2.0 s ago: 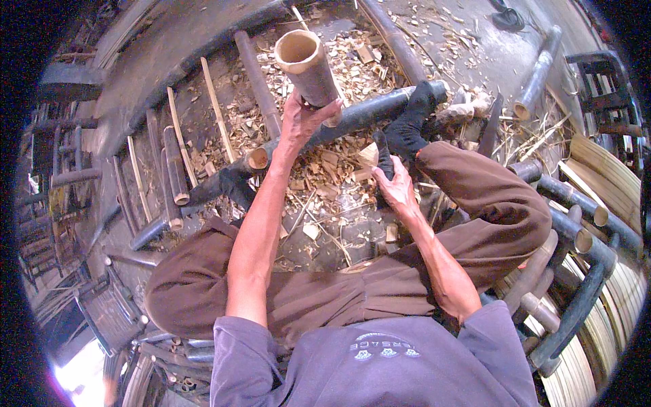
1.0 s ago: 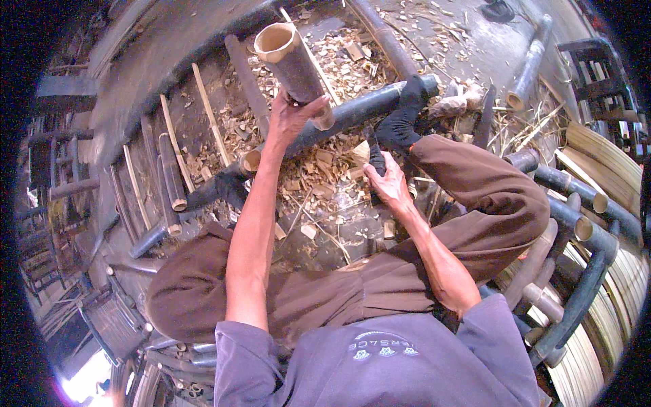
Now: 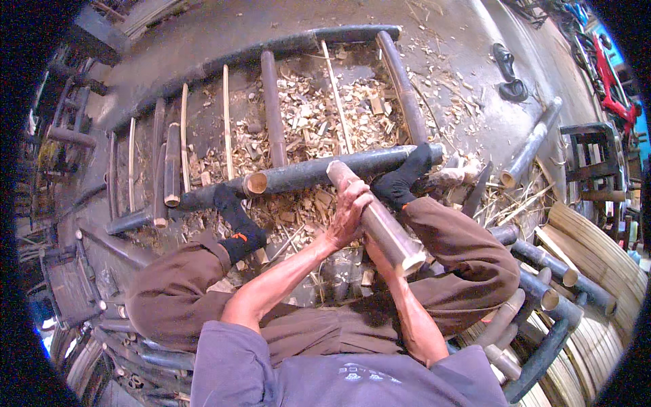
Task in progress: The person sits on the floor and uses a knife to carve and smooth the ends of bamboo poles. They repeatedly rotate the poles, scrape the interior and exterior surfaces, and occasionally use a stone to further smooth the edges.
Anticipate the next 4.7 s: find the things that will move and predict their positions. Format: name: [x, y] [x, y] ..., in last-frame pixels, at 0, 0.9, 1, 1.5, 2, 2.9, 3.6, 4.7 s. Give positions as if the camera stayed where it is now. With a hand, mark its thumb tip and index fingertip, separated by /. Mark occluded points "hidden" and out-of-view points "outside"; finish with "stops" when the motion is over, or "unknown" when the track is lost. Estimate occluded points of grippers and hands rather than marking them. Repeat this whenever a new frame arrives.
short brown bamboo tube: [372, 215] [353, 181] [323, 122] [314, 99] [296, 105] [321, 120] [325, 119] [328, 112]
chisel with black-wrapped handle: [369, 216] [372, 227] [372, 213] [385, 211] [372, 238] [370, 238] [357, 228] [328, 194]
left hand: [373, 217]/[371, 197] [352, 184]/[346, 160] [337, 154]/[324, 137] [333, 120]/[326, 98] [314, 119]/[302, 93] [336, 146]/[328, 119] [340, 144]/[329, 116] [341, 139]/[327, 109]
right hand: [382, 231]/[383, 220] [362, 225]/[372, 215] [363, 222]/[371, 212] [379, 214]/[381, 214] [364, 245]/[366, 244] [363, 242]/[366, 239] [354, 206]/[357, 201] [320, 187]/[327, 195]

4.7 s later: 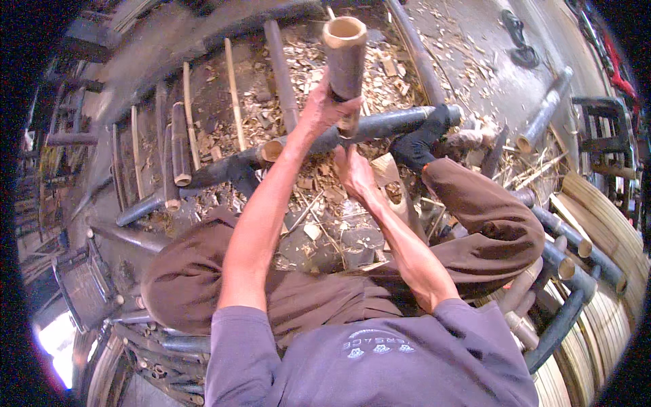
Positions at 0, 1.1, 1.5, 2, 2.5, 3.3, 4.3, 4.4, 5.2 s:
short brown bamboo tube: [346, 73] [290, 87] [278, 79] stops
chisel with black-wrapped handle: [348, 158] [579, 258] [522, 274] [526, 267] [496, 108] [316, 63] [437, 218] stops
curved wooden club mallet: [468, 138] [468, 138] [468, 138] [468, 138] [472, 139] [477, 140] [594, 158] [596, 158] [586, 154]
left hand: [360, 100]/[344, 71] [305, 118]/[297, 100] [311, 119]/[305, 100] [317, 139]/[314, 119] [443, 112]/[471, 69] [335, 72]/[318, 68] [436, 231]/[446, 205] [435, 233]/[446, 206] [433, 235]/[443, 209]
right hand: [339, 150]/[346, 159] [569, 273]/[591, 256] [516, 283]/[528, 278] [521, 277]/[531, 270] [533, 127]/[542, 114] [459, 143]/[462, 142] [579, 183]/[567, 181] [579, 183]/[567, 181] [573, 178]/[559, 181]

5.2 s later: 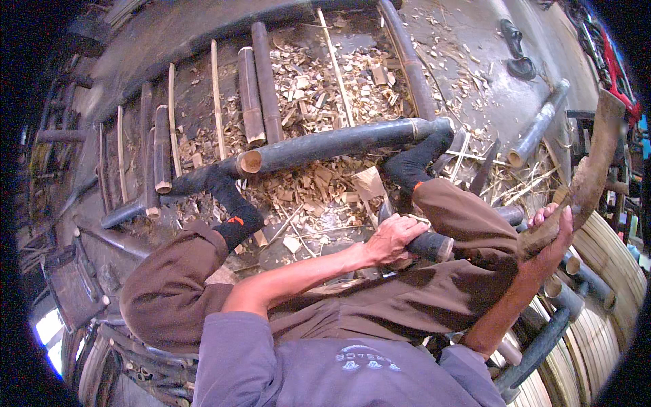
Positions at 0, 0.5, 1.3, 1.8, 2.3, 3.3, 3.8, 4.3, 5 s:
chisel with black-wrapped handle: [417, 240] [412, 206] [384, 145] [382, 140] [383, 138] [362, 102] [272, 155] [275, 154] [278, 148]
curved wooden club mallet: [585, 183] [594, 187] [519, 193] [542, 186] [440, 143] [440, 130] [366, 76] [322, 79] [105, 103]
left hand: [416, 254]/[427, 229] [418, 226]/[419, 196] [394, 160]/[386, 133] [391, 155]/[383, 131] [386, 150]/[381, 130] [381, 109]/[369, 103] [291, 152]/[279, 143] [294, 151]/[283, 143] [301, 145]/[296, 137]
right hand: [568, 208]/[553, 209] [566, 216]/[555, 215] [491, 233]/[501, 229] [504, 226]/[508, 224] [423, 187]/[460, 178] [418, 179]/[444, 164] [362, 157]/[409, 106] [331, 163]/[374, 101] [157, 133]/[140, 92]

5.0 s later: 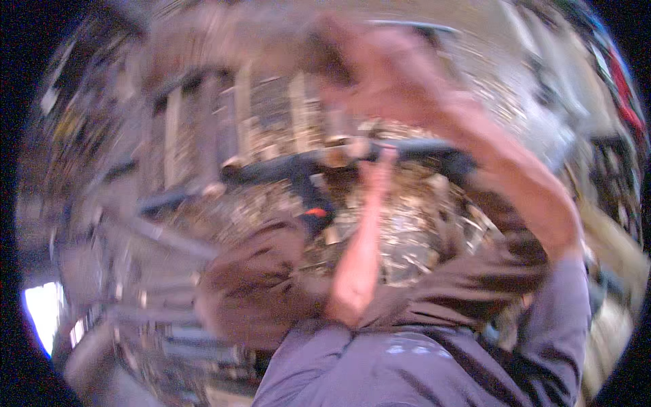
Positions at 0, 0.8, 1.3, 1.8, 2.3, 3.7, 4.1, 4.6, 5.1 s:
chisel with black-wrapped handle: [361, 152] [375, 159] [380, 164] [373, 168] [465, 161] [457, 144] [458, 137] [441, 133] [371, 135]
curved wooden club mallet: [244, 43] [373, 144] [371, 143] [374, 149] [559, 180] [540, 159] [495, 143] [489, 138] [436, 87]
left hand: [386, 151]/[377, 144] [397, 158]/[379, 143] [399, 158]/[386, 147] [391, 157]/[381, 148] [472, 171]/[467, 151] [466, 151]/[456, 138] [463, 148]/[454, 136] [451, 141]/[443, 125] [390, 139]/[380, 130]
right hand: [326, 89]/[315, 45] [397, 153]/[385, 116] [403, 149]/[390, 127] [435, 178]/[425, 145] [537, 215]/[556, 206] [525, 202]/[541, 191] [493, 172]/[508, 160] [480, 178]/[492, 164] [447, 137]/[466, 101]

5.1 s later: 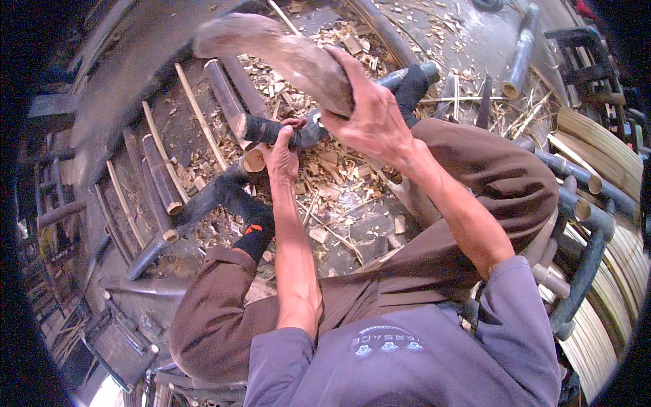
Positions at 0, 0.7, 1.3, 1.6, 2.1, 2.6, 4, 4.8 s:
chisel with black-wrapped handle: [270, 131] [283, 137] [293, 139] [400, 94] [375, 99] [262, 92] [376, 104] [369, 100]
curved wooden club mallet: [287, 57] [244, 135] [245, 137] [427, 30] [502, 72] [387, 76] [503, 91] [398, 90]
left hand: [290, 126]/[279, 120] [305, 123]/[280, 116] [307, 120]/[303, 114] [414, 99]/[397, 87] [389, 110]/[370, 95] [295, 89]/[293, 89] [389, 119]/[374, 94] [374, 105]/[363, 89]
right hand: [331, 109]/[337, 51] [283, 132]/[250, 100] [295, 136]/[264, 102] [443, 99]/[465, 59] [486, 125]/[511, 110] [401, 129]/[419, 93] [460, 136]/[480, 126] [402, 132]/[422, 114]

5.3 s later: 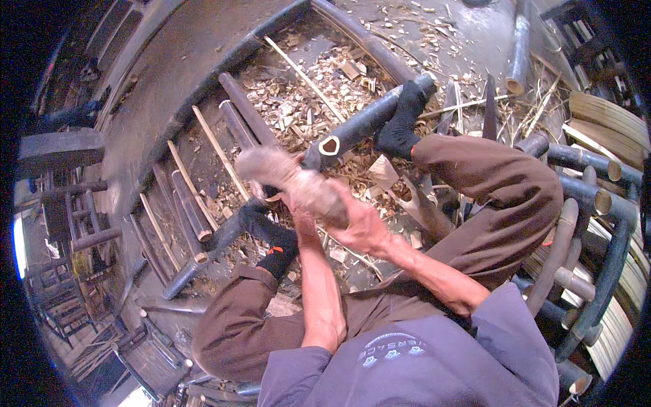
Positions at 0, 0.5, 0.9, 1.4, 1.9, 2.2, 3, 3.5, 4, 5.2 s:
chisel with black-wrapped handle: [285, 181] [295, 169] [289, 173] [302, 170] [376, 122] [356, 123] hidden hidden hidden hidden
curved wooden club mallet: [295, 183] [239, 239] [230, 251] [274, 204] [457, 119] [420, 112] [451, 101] stops
carving knife with dark handle: [448, 106] [448, 106] [448, 106] [448, 106] [448, 106] [433, 111] [368, 136] [354, 167] [360, 151] [346, 160]
left hand: [302, 170]/[290, 162] [312, 161]/[303, 155] [310, 163]/[302, 158] [324, 164]/[314, 158] [387, 135]/[369, 117] [373, 126]/[360, 114] [307, 100]/[264, 77] [375, 155]/[357, 170] [359, 137]/[365, 153] [337, 148]/[356, 161]
right hand: [332, 225]/[338, 177] [279, 279]/[271, 224] [275, 261]/[272, 216] [297, 236]/[298, 196] [461, 144]/[442, 149] [425, 122]/[429, 129] [361, 154]/[359, 135] [353, 171]/[351, 164] [361, 164]/[361, 154] [359, 179]/[348, 156]

